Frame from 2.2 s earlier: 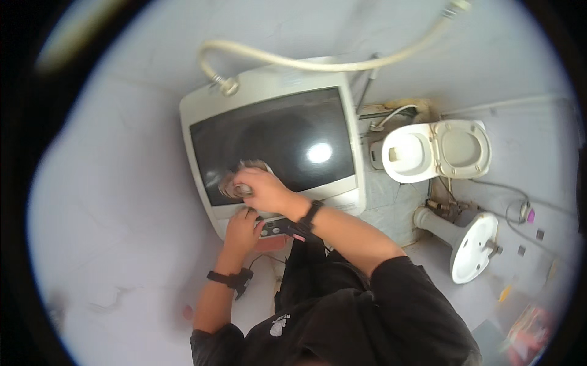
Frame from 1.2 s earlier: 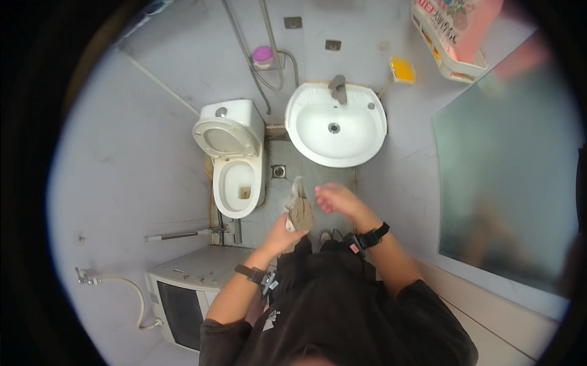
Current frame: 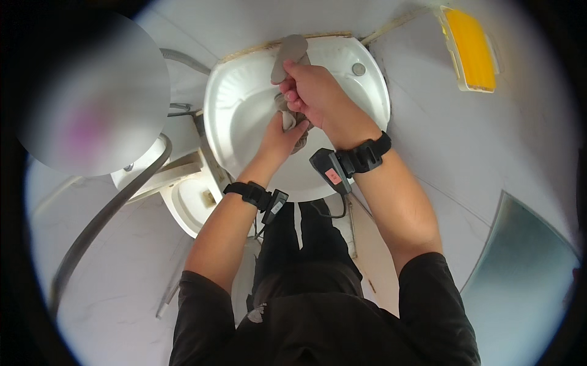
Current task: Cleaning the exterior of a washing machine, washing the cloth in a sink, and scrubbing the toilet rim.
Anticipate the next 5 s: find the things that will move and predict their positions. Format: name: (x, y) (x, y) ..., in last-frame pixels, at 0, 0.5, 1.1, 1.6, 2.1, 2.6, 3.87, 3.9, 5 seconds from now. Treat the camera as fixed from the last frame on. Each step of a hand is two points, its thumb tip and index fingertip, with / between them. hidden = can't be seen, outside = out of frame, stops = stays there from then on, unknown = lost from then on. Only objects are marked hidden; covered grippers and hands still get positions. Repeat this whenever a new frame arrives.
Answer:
gray-brown cleaning cloth: (293, 121) (309, 128) (310, 134) (305, 141) (308, 134) (317, 137) (305, 132) (312, 131) (311, 134)
left hand: (306, 119)/(297, 117) (289, 102)/(304, 108) (297, 98)/(308, 109) (295, 101)/(303, 106) (291, 106)/(305, 113) (304, 103)/(307, 108) (301, 104)/(306, 122) (304, 103)/(306, 121) (299, 104)/(315, 124)
right hand: (288, 59)/(279, 78) (338, 89)/(334, 95) (309, 95)/(308, 99) (308, 110)/(307, 114) (309, 127)/(309, 120) (310, 112)/(315, 118) (305, 105)/(305, 109) (307, 104)/(307, 111) (310, 111)/(310, 108)

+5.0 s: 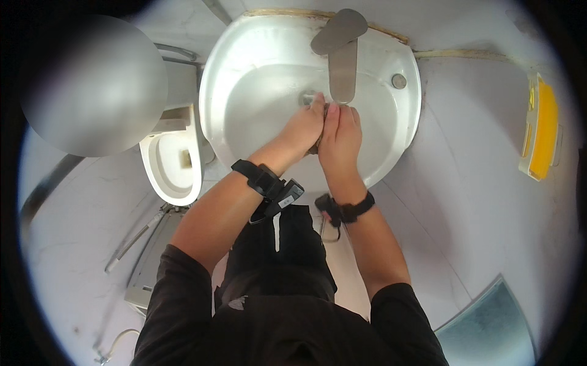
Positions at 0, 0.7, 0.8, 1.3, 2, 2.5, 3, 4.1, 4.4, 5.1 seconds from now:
gray-brown cleaning cloth: (320, 131) (302, 149) (302, 157) (297, 151) (293, 155) (274, 155) (318, 175) (297, 163) (300, 154) (301, 161)
left hand: (318, 93)/(328, 120) (298, 121)/(288, 148) (298, 127)/(288, 150) (283, 111)/(308, 138) (301, 128)/(283, 138) (253, 108)/(241, 115) (312, 205)/(319, 130) (284, 156)/(278, 153) (316, 172)/(284, 176) (302, 134)/(297, 169)
right hand: (329, 104)/(330, 101) (361, 41)/(373, 96) (330, 34)/(354, 85) (283, 138)/(295, 120) (304, 109)/(292, 126) (306, 190)/(330, 164) (323, 176)/(322, 143) (301, 165)/(311, 165) (308, 136)/(316, 134) (307, 159)/(314, 151)

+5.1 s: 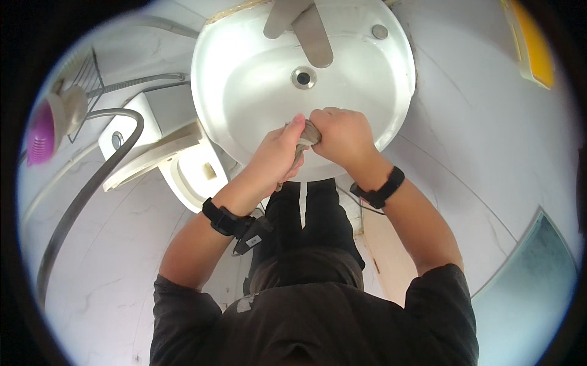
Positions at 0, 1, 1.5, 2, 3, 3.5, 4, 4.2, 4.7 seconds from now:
gray-brown cleaning cloth: (307, 136) (301, 134) (303, 137) (286, 130) (290, 135) (310, 157) (305, 150) (304, 150) (293, 155)
left hand: (298, 110)/(306, 145) (284, 130)/(284, 122) (320, 149)/(296, 155) (296, 124)/(275, 159) (283, 146)/(268, 135) (282, 148)/(287, 139) (316, 165)/(300, 179) (319, 155)/(296, 182) (286, 118)/(300, 167)
right hand: (314, 134)/(318, 123) (295, 152)/(299, 146) (312, 120)/(315, 113) (282, 101)/(290, 99) (288, 143)/(289, 131) (291, 177)/(288, 180) (310, 134)/(317, 129) (298, 122)/(313, 122) (301, 126)/(296, 120)

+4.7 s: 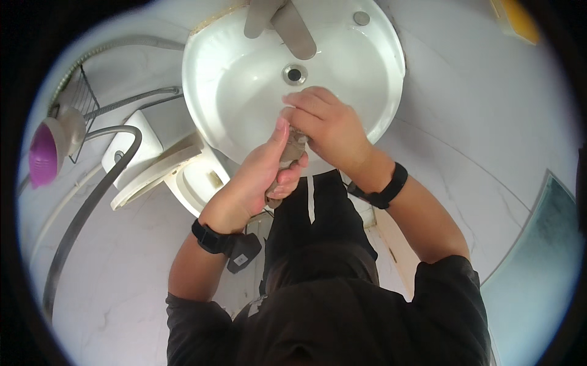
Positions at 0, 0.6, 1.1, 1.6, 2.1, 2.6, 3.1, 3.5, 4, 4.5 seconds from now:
gray-brown cleaning cloth: (292, 149) (283, 130) (305, 224) (312, 245) (397, 350) (260, 277) (237, 248) (231, 309) (203, 347) (157, 346)
left hand: (280, 113)/(300, 160) (288, 122)/(289, 152) (270, 199)/(269, 191) (290, 259)/(300, 243) outside/(410, 363) (270, 275)/(262, 259) (255, 272)/(264, 255) (238, 313)/(226, 302) (210, 345)/(206, 341) outside
right hand: (297, 120)/(291, 114) (295, 128)/(303, 123) (334, 184)/(311, 184) (312, 240)/(321, 226) outside/(481, 320) (265, 288)/(257, 286) (226, 237)/(228, 231) (240, 312)/(217, 306) (198, 354)/(191, 343) (127, 318)/(121, 305)

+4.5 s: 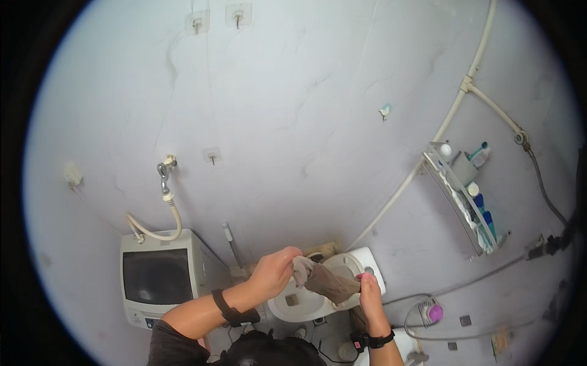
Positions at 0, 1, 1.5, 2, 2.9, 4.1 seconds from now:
gray-brown cleaning cloth: (326, 281) (379, 128) (179, 116) (327, 109) (190, 133) (172, 355)
left hand: (291, 259)/(297, 255) (183, 251)/(190, 237) (134, 231)/(137, 227) (131, 233)/(136, 230) (153, 243)/(158, 237) (178, 355)/(170, 353)
right hand: (355, 274)/(360, 276) (388, 75)/(377, 63) (169, 104)/(169, 89) (307, 75)/(322, 78) (162, 116)/(160, 95) (272, 329)/(274, 323)

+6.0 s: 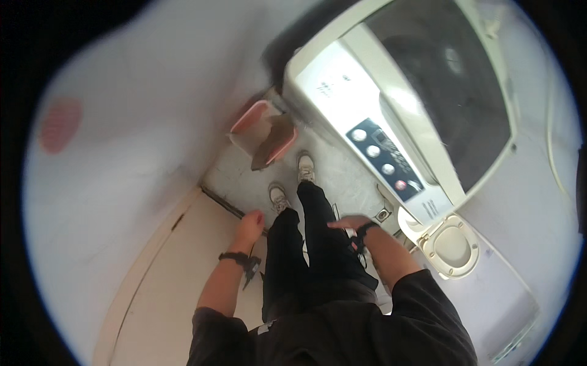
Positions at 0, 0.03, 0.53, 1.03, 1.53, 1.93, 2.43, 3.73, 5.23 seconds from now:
white toilet brush: (434, 172) (434, 172) (434, 172) (434, 172) (434, 172) (434, 172) (436, 171) (436, 180) (402, 199)
left hand: (261, 221)/(260, 220) (257, 229)/(257, 227) (226, 241)/(221, 236) (379, 232)/(372, 226) (476, 142)/(468, 118) (459, 150)/(455, 136) (434, 170)/(429, 168) (438, 172)/(438, 170) (375, 214)/(376, 210)
right hand: (332, 232)/(339, 235) (333, 234)/(340, 242) (345, 239)/(342, 245) (387, 260)/(376, 262) (371, 260)/(365, 262) (390, 239)/(384, 239) (396, 260)/(398, 256) (436, 249)/(446, 242) (406, 221)/(403, 216)

